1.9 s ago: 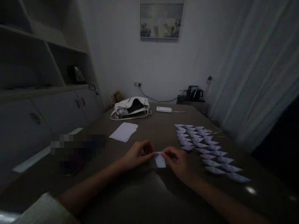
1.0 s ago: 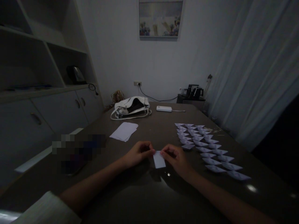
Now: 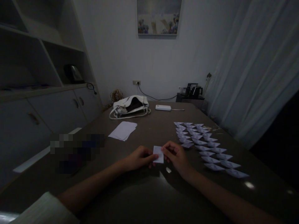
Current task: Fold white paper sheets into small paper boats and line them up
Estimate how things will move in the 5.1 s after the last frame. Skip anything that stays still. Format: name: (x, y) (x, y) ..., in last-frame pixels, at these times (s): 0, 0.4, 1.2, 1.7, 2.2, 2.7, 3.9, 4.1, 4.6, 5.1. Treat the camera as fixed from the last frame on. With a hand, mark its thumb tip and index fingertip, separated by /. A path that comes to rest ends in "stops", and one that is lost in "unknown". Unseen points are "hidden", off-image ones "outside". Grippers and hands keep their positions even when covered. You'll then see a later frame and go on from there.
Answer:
folded white paper sheet: (158, 155) (159, 156) (159, 166) (159, 153) (158, 153) (158, 157) (157, 163) stops
left hand: (159, 156)/(154, 166) (159, 158)/(153, 168) (160, 163)/(151, 172) (158, 154)/(153, 165) (158, 155)/(156, 165) (162, 169)/(163, 167) (152, 158)/(153, 158) (150, 158)/(155, 160) (152, 160)/(156, 163) (153, 161)/(156, 164)
right hand: (161, 148)/(163, 152) (160, 150)/(161, 151) (157, 155)/(158, 161) (160, 149)/(162, 157) (160, 153)/(156, 146) (158, 157)/(153, 149) (161, 160)/(158, 158) stops

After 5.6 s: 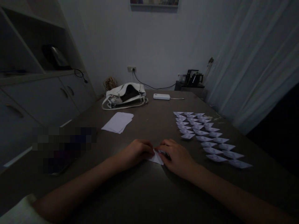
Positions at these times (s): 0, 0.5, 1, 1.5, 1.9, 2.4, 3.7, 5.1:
folded white paper sheet: (156, 157) (155, 157) (155, 156) (154, 155) (158, 155) (161, 161) stops
left hand: (150, 154)/(155, 158) (150, 152)/(155, 155) (155, 149)/(153, 150) (148, 156)/(152, 156) (148, 157)/(156, 158) (155, 165)/(162, 162) (155, 166)/(161, 160) (154, 163)/(160, 160)
right hand: (161, 153)/(155, 152) (156, 154)/(158, 153) (156, 155)/(157, 151) (156, 155)/(157, 151) (161, 147)/(166, 147) (162, 153)/(165, 149) (165, 152)/(165, 151) (165, 159)/(161, 158)

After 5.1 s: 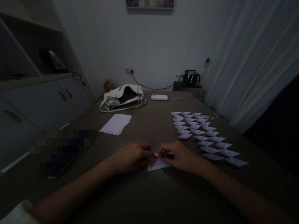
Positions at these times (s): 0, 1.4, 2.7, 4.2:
right hand: (162, 160)/(158, 159) (158, 153)/(157, 152) (163, 160)/(164, 156) (161, 160)/(162, 161)

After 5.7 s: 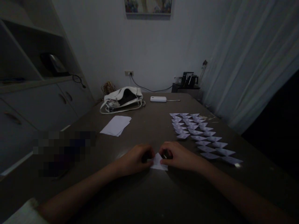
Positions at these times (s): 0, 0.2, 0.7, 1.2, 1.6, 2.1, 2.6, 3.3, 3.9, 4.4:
folded white paper sheet: (158, 162) (158, 158) (159, 150) (154, 144) (154, 140) (154, 141) (156, 144) (158, 145) (154, 152) (157, 150)
left hand: (153, 163)/(154, 158) (154, 157)/(156, 156) (153, 154)/(159, 142) (154, 150)/(158, 141) (152, 148)/(155, 137) (151, 146)/(155, 140) (150, 147)/(153, 141) (152, 148)/(154, 147) (156, 149)/(153, 157) (155, 149)/(153, 157)
right hand: (162, 163)/(160, 157) (160, 156)/(160, 154) (158, 146)/(159, 143) (157, 148)/(156, 145) (157, 146)/(155, 138) (157, 145)/(155, 141) (158, 142)/(157, 142) (159, 141)/(158, 142) (155, 145)/(153, 148) (160, 140)/(157, 144)

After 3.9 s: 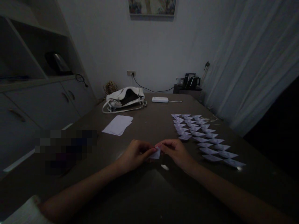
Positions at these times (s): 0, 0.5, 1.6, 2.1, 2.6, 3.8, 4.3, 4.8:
folded white paper sheet: (156, 152) (159, 151) (155, 151) (155, 149) (160, 148) (160, 153) (160, 157) (159, 152)
left hand: (158, 150)/(154, 158) (157, 149)/(154, 158) (158, 152)/(156, 145) (157, 149)/(156, 144) (158, 157)/(158, 144) (157, 158)/(159, 150) (158, 158)/(157, 153) (155, 154)/(156, 151)
right hand: (157, 145)/(155, 149) (162, 141)/(159, 145) (155, 151)/(158, 150) (154, 155)/(157, 150) (158, 148)/(161, 146) (159, 154)/(159, 149) (158, 155)/(158, 151) (157, 149)/(158, 143)

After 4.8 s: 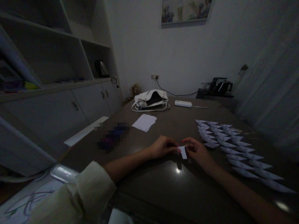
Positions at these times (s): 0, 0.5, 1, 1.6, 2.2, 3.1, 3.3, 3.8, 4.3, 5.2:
folded white paper sheet: (183, 152) (179, 142) (181, 146) (180, 148) (179, 151) (179, 151) (178, 151) (179, 151) (179, 151) (181, 146)
left hand: (181, 152)/(180, 150) (180, 142)/(176, 144) (182, 150)/(176, 150) (182, 148)/(178, 148) (182, 149)/(180, 146) (182, 150)/(178, 150) (181, 150)/(177, 149) (179, 151)/(178, 150) (179, 149)/(178, 147) (181, 149)/(179, 148)
right hand: (182, 148)/(182, 143) (183, 149)/(182, 138) (183, 148)/(182, 146) (182, 151)/(180, 151) (182, 150)/(181, 153) (180, 153)/(181, 152) (182, 152)/(181, 152) (180, 152)/(182, 155) (182, 148)/(182, 148) (182, 150)/(179, 147)

